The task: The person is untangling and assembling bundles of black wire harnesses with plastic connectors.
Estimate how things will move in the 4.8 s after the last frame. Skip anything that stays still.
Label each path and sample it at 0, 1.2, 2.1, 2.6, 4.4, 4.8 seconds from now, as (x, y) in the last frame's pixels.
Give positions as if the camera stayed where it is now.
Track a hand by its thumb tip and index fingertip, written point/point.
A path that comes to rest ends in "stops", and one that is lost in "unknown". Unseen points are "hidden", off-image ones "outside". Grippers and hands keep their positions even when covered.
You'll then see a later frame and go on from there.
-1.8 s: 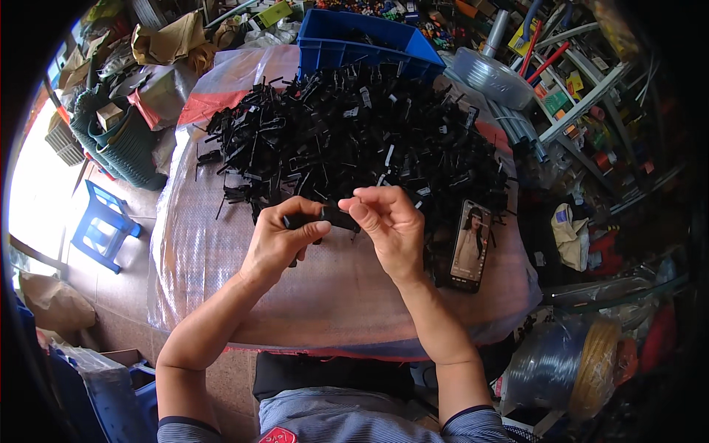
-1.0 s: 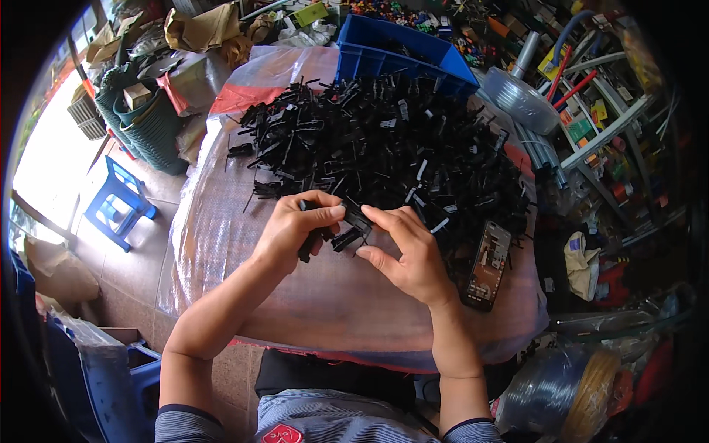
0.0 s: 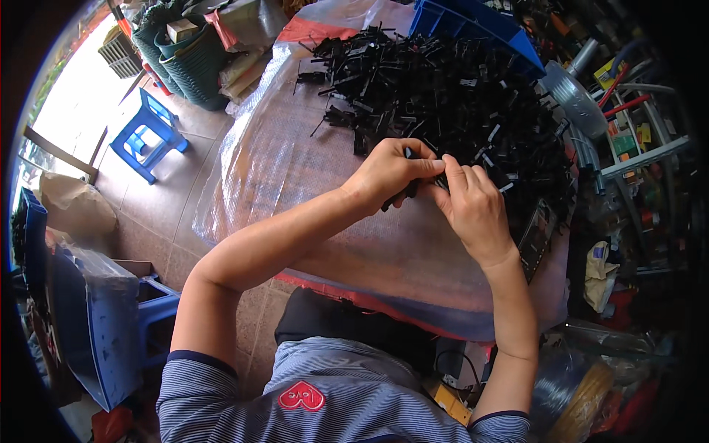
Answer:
bunch of black plastic connectors: (403, 190) (394, 170) (444, 196) hidden hidden hidden
black plastic connector: hidden (400, 196) (410, 201) (414, 203) (420, 172) (422, 170)
left hand: (443, 163)/(434, 170) (408, 145)/(419, 141) (428, 173)/(431, 147) (407, 205)/(422, 190) (423, 165)/(420, 167) (426, 165)/(421, 162)
right hand: (439, 187)/(447, 155) (335, 319)/(334, 313) (475, 169)/(460, 153) (514, 61)/(495, 51) (425, 183)/(437, 152) (427, 182)/(438, 156)

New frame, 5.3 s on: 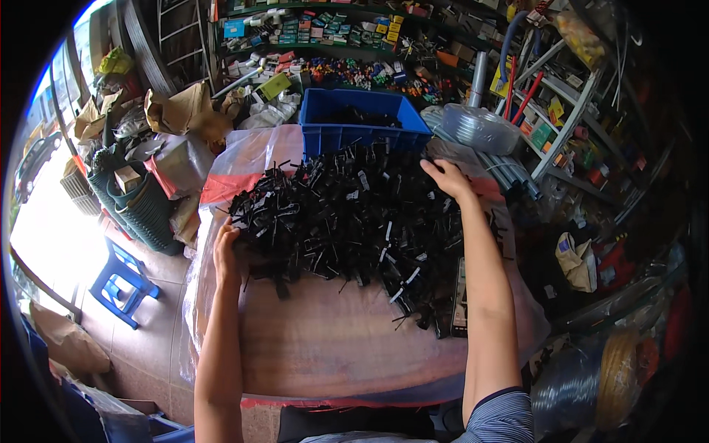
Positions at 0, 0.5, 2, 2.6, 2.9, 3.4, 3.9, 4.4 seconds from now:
black plastic connector: hidden hidden hidden (296, 271) (334, 306) hidden hidden hidden
black plastic connector: hidden hidden hidden hidden (406, 254) (363, 310) (356, 299) (343, 300)
left hand: (231, 227)/(236, 229) (229, 223)/(238, 221) (230, 225)/(235, 227) (295, 255)/(298, 244) (359, 310)/(359, 300) (351, 317)/(348, 291) (344, 302)/(338, 293) (344, 311)/(337, 298)
right hand: (430, 160)/(437, 161) (343, 190)/(359, 163) (321, 201)/(328, 187) (412, 237)/(407, 221) (396, 258)/(402, 236) (357, 305)/(361, 295) (373, 281)/(378, 266) (350, 302)/(349, 300)

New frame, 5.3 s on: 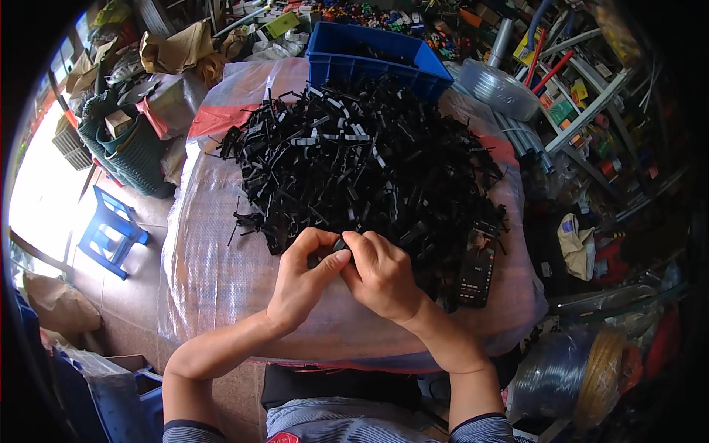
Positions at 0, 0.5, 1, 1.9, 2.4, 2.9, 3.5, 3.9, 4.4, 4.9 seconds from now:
black plastic connector: (340, 248) (301, 227) hidden hidden hidden hidden hidden hidden hidden hidden
black plastic connector: hidden hidden (351, 245) (342, 247) (349, 260) (286, 224) hidden hidden hidden hidden
black plastic connector: hidden hidden hidden hidden hidden hidden (356, 248) (347, 248) (342, 258) (336, 250)
left hand: (346, 255)/(339, 248) (313, 233)/(319, 205) (340, 251)/(337, 243) (336, 241)/(335, 245) (346, 260)/(333, 256) (290, 219)/(296, 205) (357, 269)/(349, 249) (340, 255)/(334, 242) (338, 261)/(335, 244) (336, 241)/(337, 244)
right hand: (346, 257)/(347, 230) (392, 219)/(395, 222) (365, 239)/(363, 227) (344, 256)/(344, 225) (340, 265)/(344, 245) (379, 203)/(386, 182) (369, 218)/(375, 205) (350, 244)/(346, 237) (349, 253)/(345, 250) (339, 258)/(341, 227)

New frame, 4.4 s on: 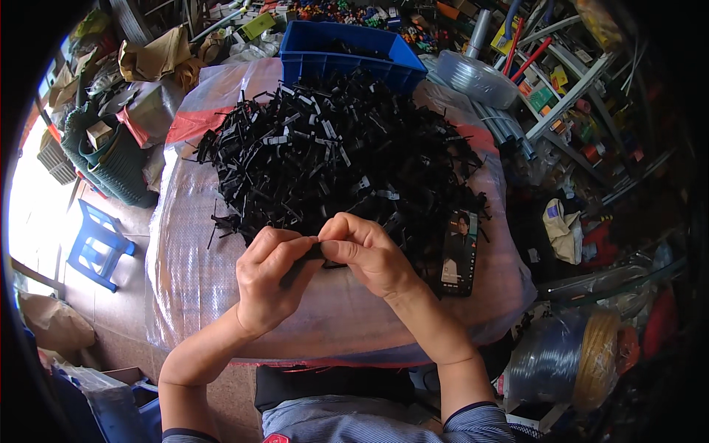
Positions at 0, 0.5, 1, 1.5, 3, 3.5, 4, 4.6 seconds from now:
black plastic connector: hidden hidden hidden hidden (323, 235) (330, 230) (322, 237) (289, 223)
left hand: (314, 257)/(309, 240) (311, 236)/(313, 240) (309, 144)/(303, 149) (322, 27)/(325, 28) (325, 250)/(324, 227) (316, 232)/(314, 223) (323, 240)/(317, 241) (288, 234)/(289, 215)
right hand: (324, 248)/(320, 246) (316, 254)/(314, 222) (339, 227)/(347, 185) (372, 211)/(370, 197) (337, 234)/(336, 227) (331, 247)/(331, 224) (328, 243)/(322, 221) (338, 247)/(333, 223)

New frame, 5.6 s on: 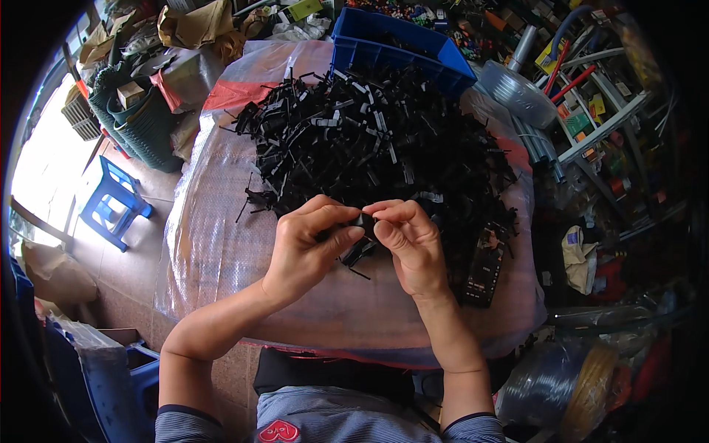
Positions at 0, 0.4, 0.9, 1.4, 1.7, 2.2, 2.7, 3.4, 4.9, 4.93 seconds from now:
black plastic connector: (367, 225) (368, 232) (364, 224) (277, 167) hidden hidden hidden hidden hidden hidden
black plastic connector: hidden hidden hidden (306, 256) (383, 217) (372, 226) (361, 238) (362, 230) hidden hidden
left hand: (356, 236)/(354, 217) (360, 238)/(362, 219) (363, 224)/(359, 224) (289, 168)/(282, 154) (337, 208)/(337, 181) (369, 236)/(367, 219) (363, 243)/(364, 224) (368, 231)/(358, 226) (366, 243)/(363, 226) (364, 237)/(360, 223)
right hand: (381, 225)/(378, 217) (382, 228)/(379, 224) (366, 231)/(364, 205) (324, 262)/(319, 239) (390, 224)/(391, 187) (391, 217)/(396, 201) (373, 229)/(372, 223) (366, 235)/(367, 212) (382, 233)/(379, 228) (378, 235)/(374, 226)

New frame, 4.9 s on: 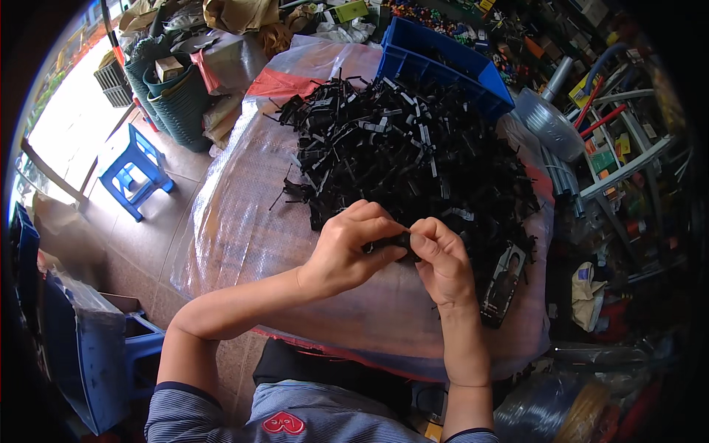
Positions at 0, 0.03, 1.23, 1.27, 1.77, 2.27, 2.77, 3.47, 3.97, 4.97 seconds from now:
black plastic connector: hidden hidden hidden hidden (411, 213) (404, 223) (402, 234) (405, 227) (414, 247) (370, 230)
left hand: (400, 249)/(400, 232) (399, 243)/(396, 229) (457, 2)/(444, 2) outside (400, 211)/(403, 184) (396, 211)/(395, 218) (400, 231)/(402, 226) (394, 214)/(392, 212) (409, 245)/(401, 242) (379, 213)/(383, 207)
right hand: (417, 241)/(413, 237) (413, 243)/(409, 234) (452, 216)/(453, 207) (449, 215)/(450, 208) (437, 225)/(433, 216) (433, 219)/(439, 209) (410, 235)/(413, 226) (406, 244)/(412, 211) (411, 254)/(418, 231) (374, 383)/(374, 379)

